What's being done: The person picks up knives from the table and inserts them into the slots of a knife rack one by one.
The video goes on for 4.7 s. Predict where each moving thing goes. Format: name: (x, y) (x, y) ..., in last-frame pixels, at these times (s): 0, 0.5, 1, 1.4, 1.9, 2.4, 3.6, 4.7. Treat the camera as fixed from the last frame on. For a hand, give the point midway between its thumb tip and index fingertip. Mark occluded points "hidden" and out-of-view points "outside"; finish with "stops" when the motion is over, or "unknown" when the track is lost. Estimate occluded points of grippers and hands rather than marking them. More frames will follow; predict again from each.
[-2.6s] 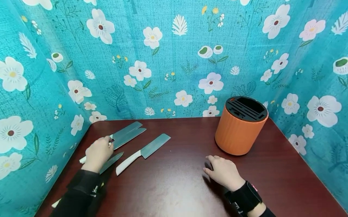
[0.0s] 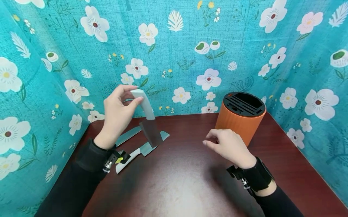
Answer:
cleaver with light blue handle: (149, 119) (171, 134) (178, 141) (186, 131) (221, 77) (255, 59) (247, 76) (241, 100)
left hand: (136, 93) (166, 112) (176, 120) (168, 116) (152, 150) (142, 156) (136, 166) (137, 169)
right hand: (200, 141) (181, 124) (178, 131) (184, 119) (223, 56) (263, 28) (251, 54) (234, 83)

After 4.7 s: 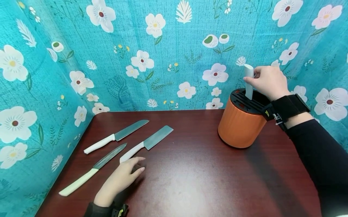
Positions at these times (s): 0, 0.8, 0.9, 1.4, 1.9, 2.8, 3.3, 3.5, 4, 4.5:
santoku knife with white handle: (116, 137) (116, 137) (116, 137) (116, 137) (116, 137) (121, 126) (134, 114) (139, 113) (160, 127) (182, 145)
left hand: (141, 163) (139, 158) (135, 155) (99, 142) (87, 150) (87, 134) (105, 108) (115, 101) (148, 107) (173, 126)
right hand: (244, 80) (206, 120) (202, 130) (199, 151) (197, 155) (197, 157) (198, 156) (197, 152) (190, 141) (177, 136)

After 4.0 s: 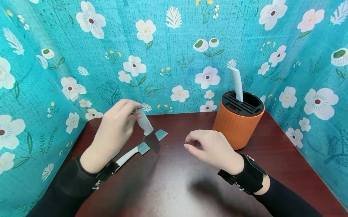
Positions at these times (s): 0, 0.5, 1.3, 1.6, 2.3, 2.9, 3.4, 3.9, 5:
santoku knife with white handle: (148, 132) (170, 149) (177, 147) (192, 124) (267, 60) (278, 58) (268, 70) (255, 90) (251, 102)
left hand: (138, 112) (163, 130) (156, 121) (138, 130) (128, 159) (128, 163) (128, 165) (130, 167) (129, 168)
right hand: (182, 145) (167, 140) (176, 135) (191, 109) (282, 19) (297, 23) (280, 41) (259, 72) (251, 79)

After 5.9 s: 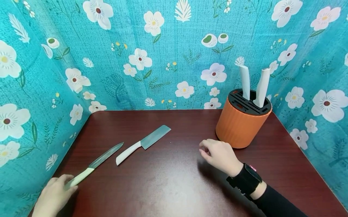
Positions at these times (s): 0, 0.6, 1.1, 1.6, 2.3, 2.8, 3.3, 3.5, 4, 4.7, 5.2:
slim knife with pale green handle: (91, 168) (90, 166) (89, 164) (92, 148) (144, 139) (172, 155) (176, 159) (181, 153) (213, 106) (257, 62) (258, 69)
right hand: (196, 149) (197, 152) (200, 151) (201, 151) (189, 144) (170, 147) (172, 145) (176, 140) (215, 85) (270, 34) (268, 42)

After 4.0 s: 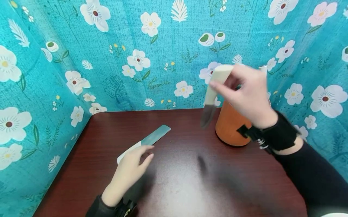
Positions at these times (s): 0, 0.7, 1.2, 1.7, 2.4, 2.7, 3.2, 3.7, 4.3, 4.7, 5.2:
slim knife with pale green handle: (210, 104) (253, 60) (254, 66) (241, 83) (238, 93) stops
cleaver with white handle: (142, 142) (142, 142) (142, 142) (142, 142) (142, 142) (142, 142) (142, 142) (142, 143) (142, 143) (142, 142) (140, 135)
left hand: (150, 152) (141, 166) (137, 167) (137, 170) (133, 168) (122, 163) (115, 161) (115, 162) (116, 161) (117, 159) (112, 143)
right hand: (211, 84) (264, 31) (263, 39) (245, 64) (241, 64) (218, 85) (182, 146) (179, 157) (178, 161) (177, 163) (176, 165)

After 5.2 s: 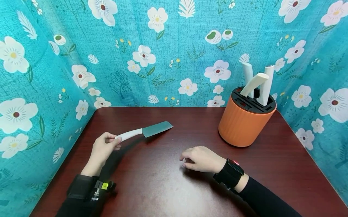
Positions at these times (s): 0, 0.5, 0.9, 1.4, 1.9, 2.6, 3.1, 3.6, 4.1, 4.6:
cleaver with white handle: (143, 131) (152, 144) (164, 159) (171, 155) (206, 119) (284, 69) (289, 72) (291, 74) (273, 88) (263, 101)
left hand: (115, 138) (124, 123) (154, 137) (163, 138) (143, 136) (133, 154) (140, 163) (140, 164) (142, 166) (143, 165)
right hand: (178, 163) (175, 155) (165, 152) (167, 154) (207, 114) (296, 52) (301, 57) (306, 58) (279, 76) (260, 95)

